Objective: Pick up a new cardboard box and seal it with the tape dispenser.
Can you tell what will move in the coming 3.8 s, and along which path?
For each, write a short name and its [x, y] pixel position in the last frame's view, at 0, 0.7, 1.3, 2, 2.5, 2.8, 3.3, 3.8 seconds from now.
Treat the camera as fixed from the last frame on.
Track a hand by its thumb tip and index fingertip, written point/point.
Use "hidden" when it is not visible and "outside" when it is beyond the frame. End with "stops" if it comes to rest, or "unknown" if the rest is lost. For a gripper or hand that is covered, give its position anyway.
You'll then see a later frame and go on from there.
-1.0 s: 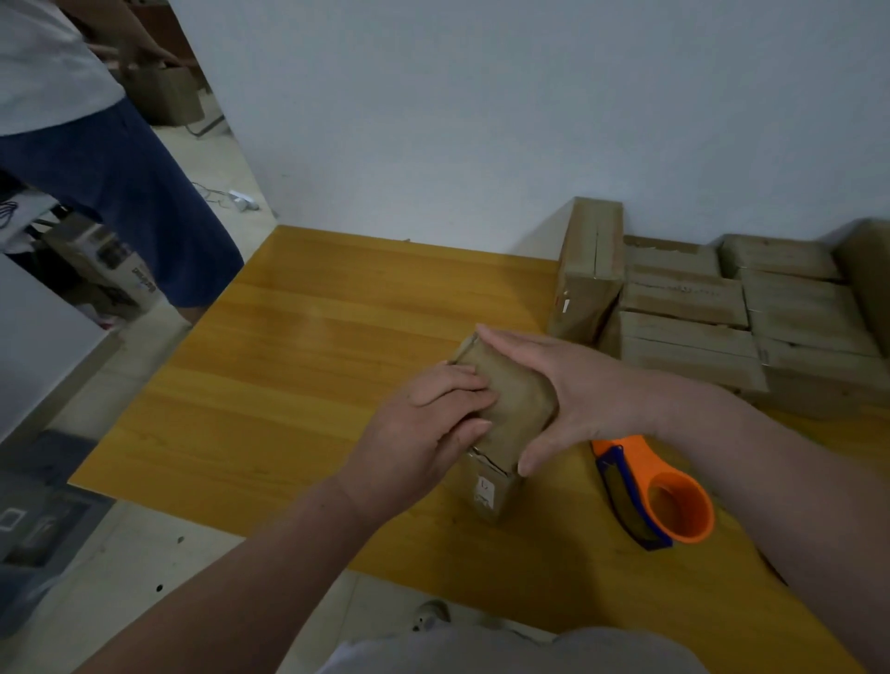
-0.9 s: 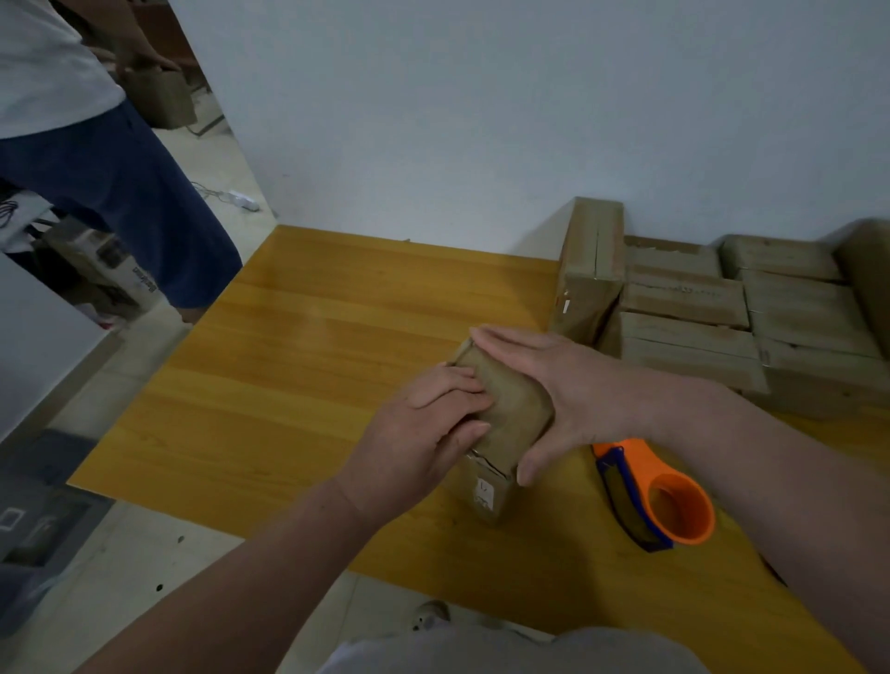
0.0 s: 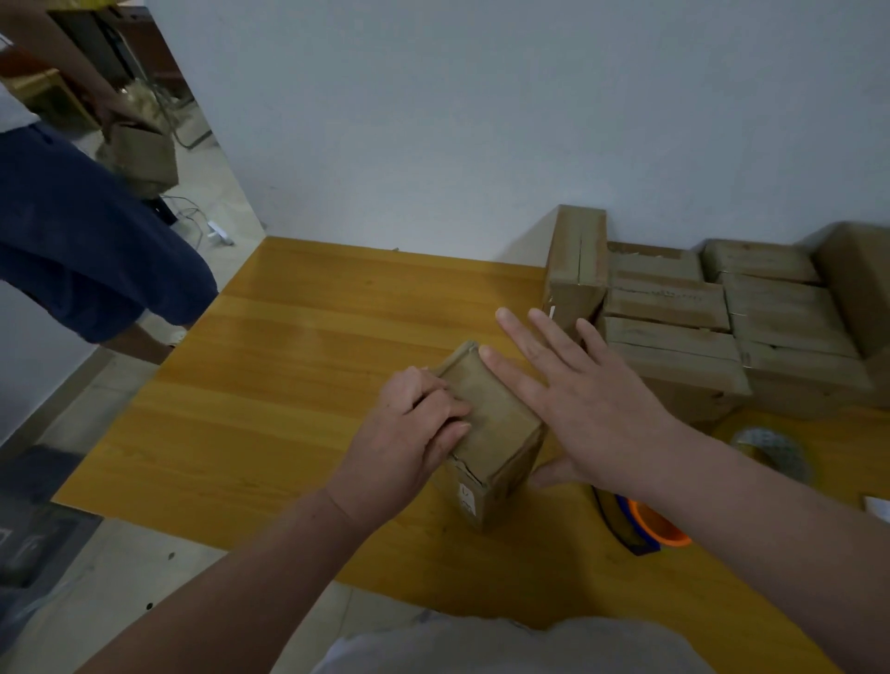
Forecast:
small taped brown cardboard box: [488, 434] [490, 439] [491, 437] [478, 420] [375, 403] [366, 386] [464, 306] [517, 281]
left hand: [466, 413]/[464, 402] [466, 404]/[466, 398] [465, 401]/[460, 398] [490, 440]/[445, 361] [352, 336]/[377, 368] [344, 348]/[382, 367] [452, 314]/[442, 299] [506, 306]/[489, 284]
right hand: [520, 486]/[486, 338] [501, 480]/[469, 335] [501, 479]/[480, 349] [495, 426]/[491, 347] [392, 398]/[384, 367] [374, 359]/[378, 354] [522, 297]/[527, 276] [552, 282]/[578, 262]

